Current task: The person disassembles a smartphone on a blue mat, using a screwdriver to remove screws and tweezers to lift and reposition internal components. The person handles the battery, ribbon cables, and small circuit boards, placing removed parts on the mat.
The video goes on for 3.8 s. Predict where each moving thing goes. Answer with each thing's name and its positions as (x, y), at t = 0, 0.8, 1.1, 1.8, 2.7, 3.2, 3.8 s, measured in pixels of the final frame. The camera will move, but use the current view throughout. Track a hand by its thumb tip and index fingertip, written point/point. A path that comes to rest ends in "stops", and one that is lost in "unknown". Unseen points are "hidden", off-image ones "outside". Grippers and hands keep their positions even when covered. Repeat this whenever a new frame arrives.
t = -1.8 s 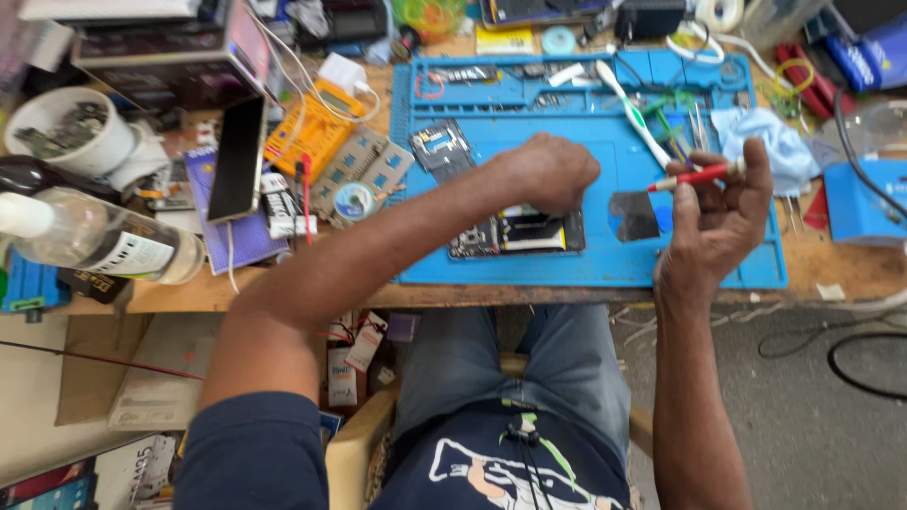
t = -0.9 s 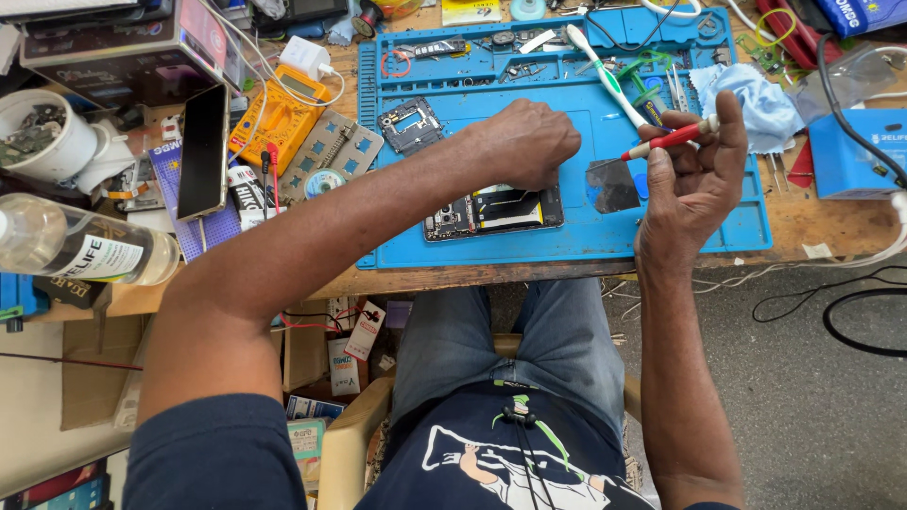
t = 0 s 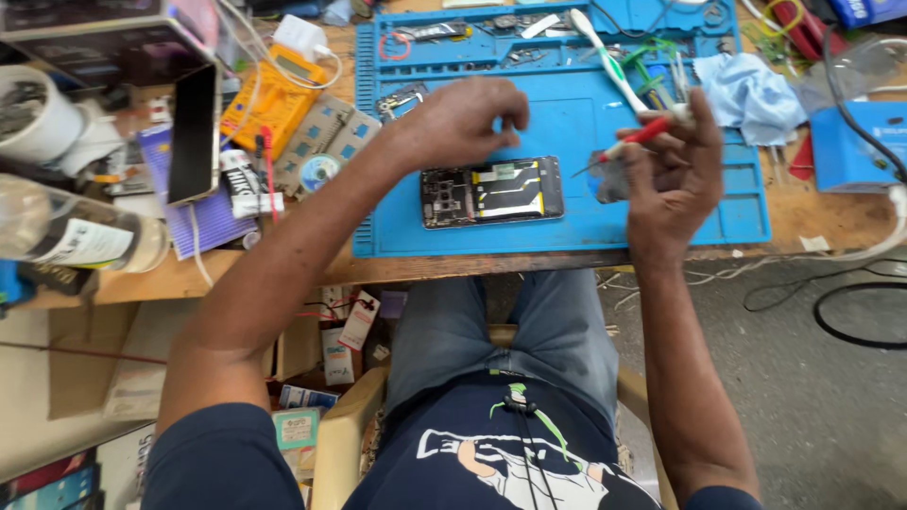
red precision screwdriver: (642, 135) (605, 150) (581, 145) (584, 142) (596, 136) (596, 137) (642, 127)
left hand: (522, 142)/(521, 125) (545, 185)/(548, 157) (552, 180)/(575, 137) (598, 180)/(611, 111) (583, 169)/(603, 101) (562, 170)/(583, 135) (474, 105)/(475, 104)
right hand: (626, 145)/(693, 102) (589, 156)/(629, 114) (576, 163)/(593, 108) (583, 139)/(587, 98) (585, 153)/(597, 93) (586, 154)/(613, 99) (626, 141)/(685, 96)

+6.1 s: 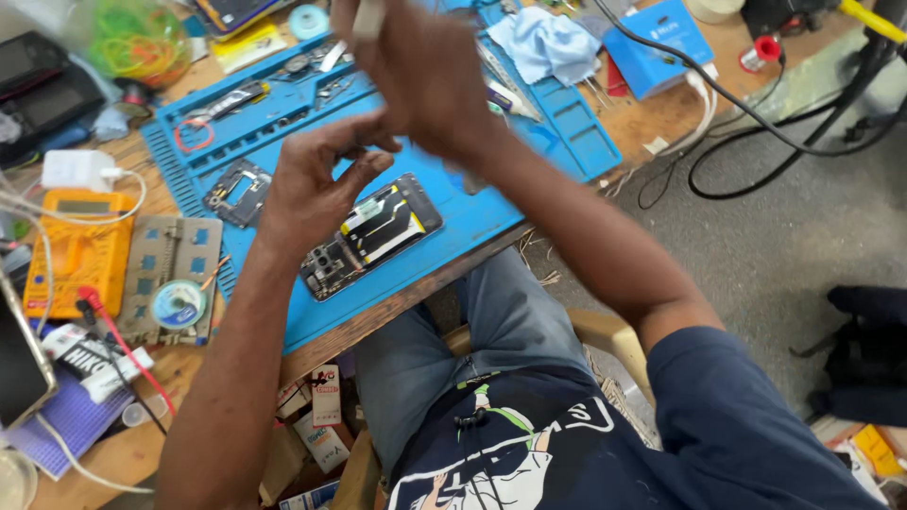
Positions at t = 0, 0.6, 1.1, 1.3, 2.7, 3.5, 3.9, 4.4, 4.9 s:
red precision screwdriver: hidden (454, 111) (426, 153) (425, 151) (410, 147) (428, 135) (437, 146) (447, 150) (434, 161)
left hand: (395, 166)/(391, 133) (403, 193)/(403, 166) (414, 215)/(411, 177) (414, 214)/(412, 176) (428, 176)/(416, 104) (407, 190)/(405, 173) (418, 208)/(408, 182) (423, 211)/(409, 175) (451, 179)/(439, 107)

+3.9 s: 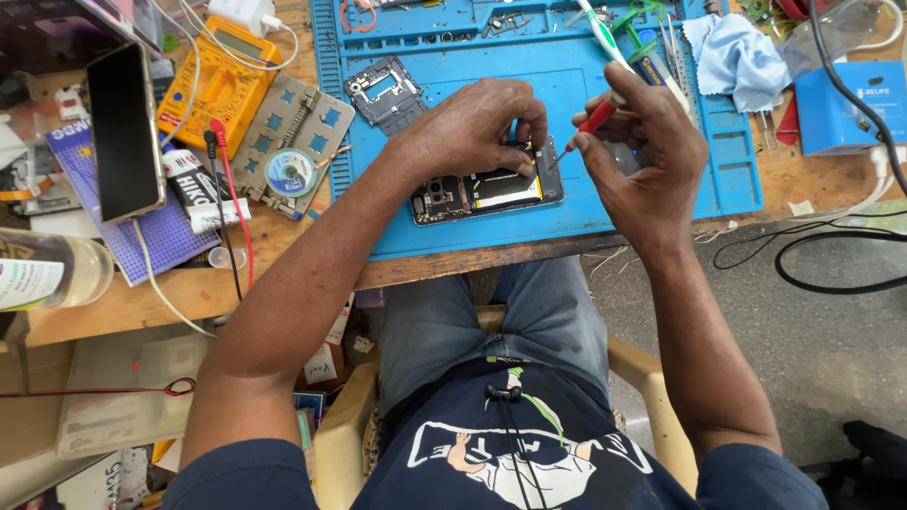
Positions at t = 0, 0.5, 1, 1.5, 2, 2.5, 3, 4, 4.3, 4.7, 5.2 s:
red precision screwdriver: (595, 119) (602, 128) (588, 132) (593, 128) (597, 128) (604, 125) (627, 101) (603, 158) stops
left hand: (529, 175)/(531, 145) (531, 179)/(534, 139) (583, 158)/(605, 82) (579, 160)/(604, 87) (574, 166)/(588, 99) (557, 130)/(569, 93) (516, 123)/(513, 117) (527, 177)/(526, 130) (566, 171)/(615, 97) (591, 190)/(626, 106) (584, 188)/(608, 110)
right hand: (581, 133)/(613, 78) (580, 143)/(613, 92) (579, 147)/(598, 90) (581, 141)/(602, 94) (585, 146)/(606, 88) (590, 141)/(626, 79) (604, 118)/(672, 56) (574, 171)/(611, 120) (590, 167)/(610, 112) (580, 169)/(608, 112) (587, 164)/(613, 115)

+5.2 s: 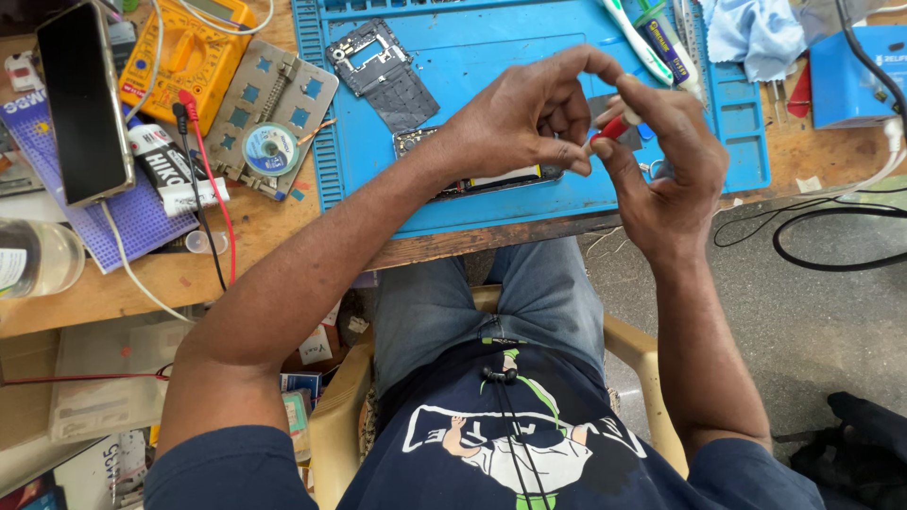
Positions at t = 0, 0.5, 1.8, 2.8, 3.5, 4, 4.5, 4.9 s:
red precision screwdriver: (609, 130) (605, 138) (633, 117) (603, 95) (584, 86) (586, 91) (575, 87) (585, 90)
left hand: (584, 165)/(611, 79) (551, 106)/(577, 57) (545, 155)/(553, 145) (533, 123)/(538, 118) (521, 102)/(525, 96) (522, 108)/(528, 100) (519, 113)/(531, 104) (523, 122)/(529, 112)
right hand: (589, 139)/(618, 84) (591, 153)/(620, 94) (607, 136)/(676, 65) (587, 108)/(617, 56) (567, 103)/(613, 44) (556, 104)/(608, 59) (561, 104)/(594, 36) (567, 106)/(608, 43)

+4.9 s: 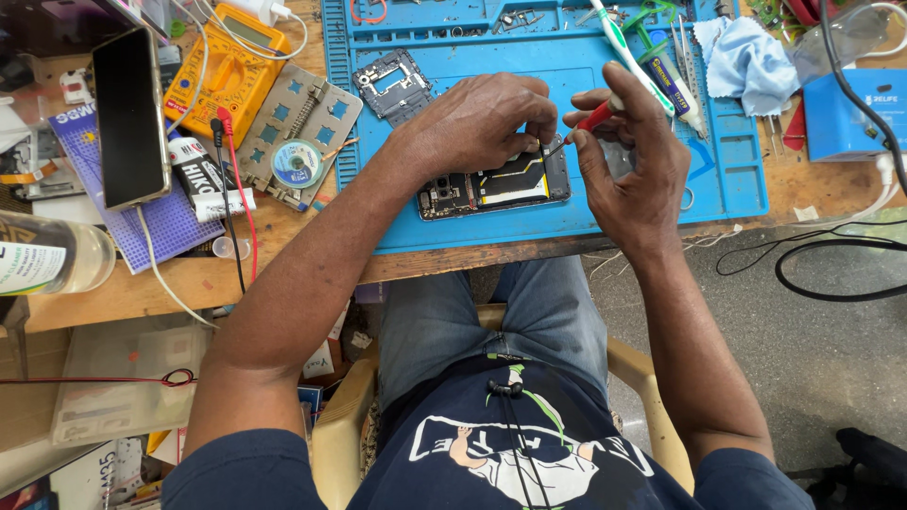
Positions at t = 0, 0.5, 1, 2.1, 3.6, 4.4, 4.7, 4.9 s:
red precision screwdriver: (592, 119) (593, 121) (583, 117) (613, 146) (598, 180) stops
small black speaker cover module: (558, 171) (558, 171) (558, 171) (558, 171) (558, 171) (567, 189) stops
left hand: (533, 147)/(539, 138) (531, 146)/(538, 138) (534, 146)/(537, 137) (507, 190)/(507, 123) (505, 232)/(513, 151) (496, 234)/(523, 145) (494, 237)/(519, 145) (494, 236)/(518, 150)
right hand: (575, 133)/(614, 77) (574, 133)/(613, 78) (566, 138)/(591, 74) (591, 155)/(593, 138) (575, 158)/(518, 104) (568, 157)/(528, 124) (571, 163)/(534, 131) (582, 153)/(544, 117)

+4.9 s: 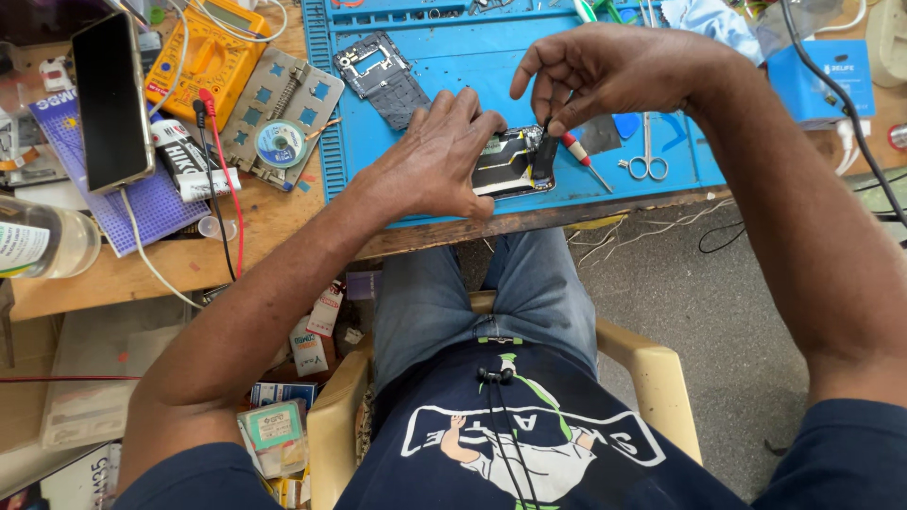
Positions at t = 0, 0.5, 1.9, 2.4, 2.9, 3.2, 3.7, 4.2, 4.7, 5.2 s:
red precision screwdriver: (578, 152) (578, 152) (559, 151) (580, 109) (579, 111) (580, 113) (579, 113) (575, 117) (574, 119) (569, 124)
opened smartphone with exposed internals: (489, 167) (489, 167) (446, 90) (442, 97) (441, 100) stops
small black speaker cover module: (546, 154) (555, 44) (555, 52) stops
left hand: (479, 216)/(499, 131) (475, 214)/(499, 126) (383, 99)/(454, 53) (382, 93)/(453, 58) (383, 95)/(450, 59) (384, 97)/(451, 60) (386, 98)/(450, 63) (376, 102)/(446, 65) (374, 103)/(447, 68) (379, 102)/(454, 71)
right hand: (560, 129)/(522, 96) (574, 62)/(565, 38) (560, 168)/(569, 136) (592, 129)/(596, 111) (590, 134)/(594, 114) (589, 135)/(594, 114) (591, 137)/(598, 115) (589, 140)/(596, 117) (588, 141)/(595, 118) (581, 144)/(584, 133)

